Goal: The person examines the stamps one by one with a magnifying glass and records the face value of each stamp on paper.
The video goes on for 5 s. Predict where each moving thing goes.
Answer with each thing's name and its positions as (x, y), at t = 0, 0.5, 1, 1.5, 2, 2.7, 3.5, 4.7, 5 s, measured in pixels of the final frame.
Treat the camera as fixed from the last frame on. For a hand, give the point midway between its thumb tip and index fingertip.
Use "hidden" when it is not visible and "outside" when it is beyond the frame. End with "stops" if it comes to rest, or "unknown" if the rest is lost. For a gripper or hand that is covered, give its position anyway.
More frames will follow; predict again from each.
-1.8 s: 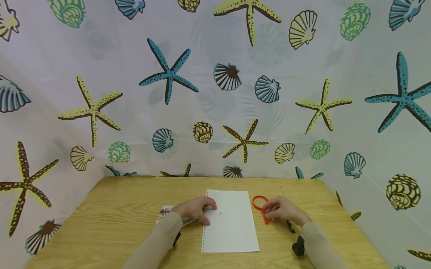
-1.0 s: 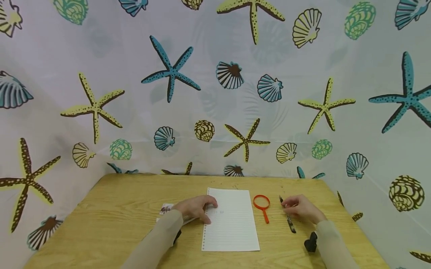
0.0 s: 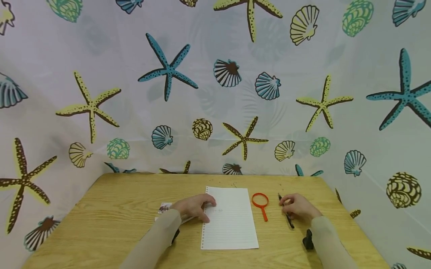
black pen: (286, 211) (289, 209) (280, 206) (270, 204) (264, 203) (259, 197) (249, 199) (245, 199) (245, 199)
right hand: (262, 199) (264, 196) (259, 193) (251, 191) (243, 193) (234, 188) (219, 195) (219, 199) (219, 199)

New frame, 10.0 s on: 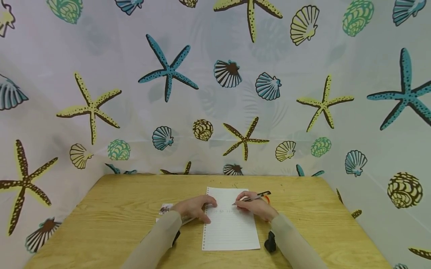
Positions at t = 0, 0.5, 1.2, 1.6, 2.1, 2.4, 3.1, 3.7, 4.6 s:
black pen: (252, 198) (252, 200) (249, 201) (246, 207) (247, 208) (250, 207) (261, 203) (272, 204) (281, 208)
right hand: (223, 195) (223, 195) (225, 193) (226, 189) (227, 192) (230, 192) (243, 188) (252, 189) (258, 194)

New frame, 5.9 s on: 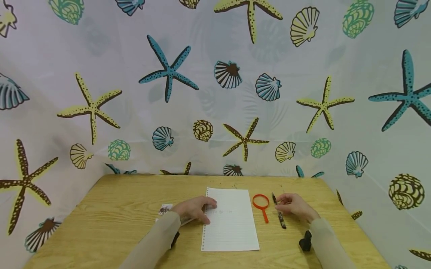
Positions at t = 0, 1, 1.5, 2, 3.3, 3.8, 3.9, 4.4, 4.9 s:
red magnifying glass: (263, 208) (263, 208) (263, 208) (261, 208) (258, 203) (249, 203) (246, 203) (236, 206) (229, 204)
left hand: (204, 206) (192, 197) (182, 192) (175, 189) (172, 196) stops
right hand: (259, 197) (247, 203) (246, 205) (245, 206) (241, 200) (233, 201) (231, 202) (224, 204) (218, 203)

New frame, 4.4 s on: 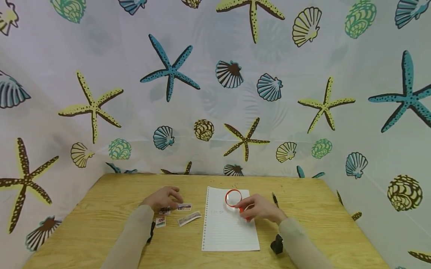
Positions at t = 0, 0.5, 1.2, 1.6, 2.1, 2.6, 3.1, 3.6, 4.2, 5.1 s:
red magnifying glass: (238, 205) (231, 203) (220, 204) (214, 205) (209, 205) (205, 206) (198, 208) (192, 210) stops
right hand: (225, 203) (219, 203) (209, 204) (205, 204) (202, 203) (199, 203) (192, 205) (188, 206) stops

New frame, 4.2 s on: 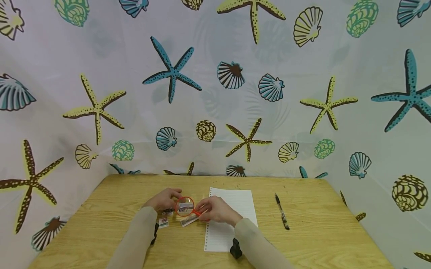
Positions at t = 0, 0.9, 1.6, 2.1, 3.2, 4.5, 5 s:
red magnifying glass: (192, 210) (192, 210) (196, 209) (203, 207) (232, 201) (264, 205) (266, 207)
left hand: (175, 198) (175, 198) (176, 197) (177, 192) (197, 189) (212, 208) (210, 206)
right hand: (188, 206) (188, 207) (192, 206) (196, 206) (218, 201) (244, 203) (247, 204)

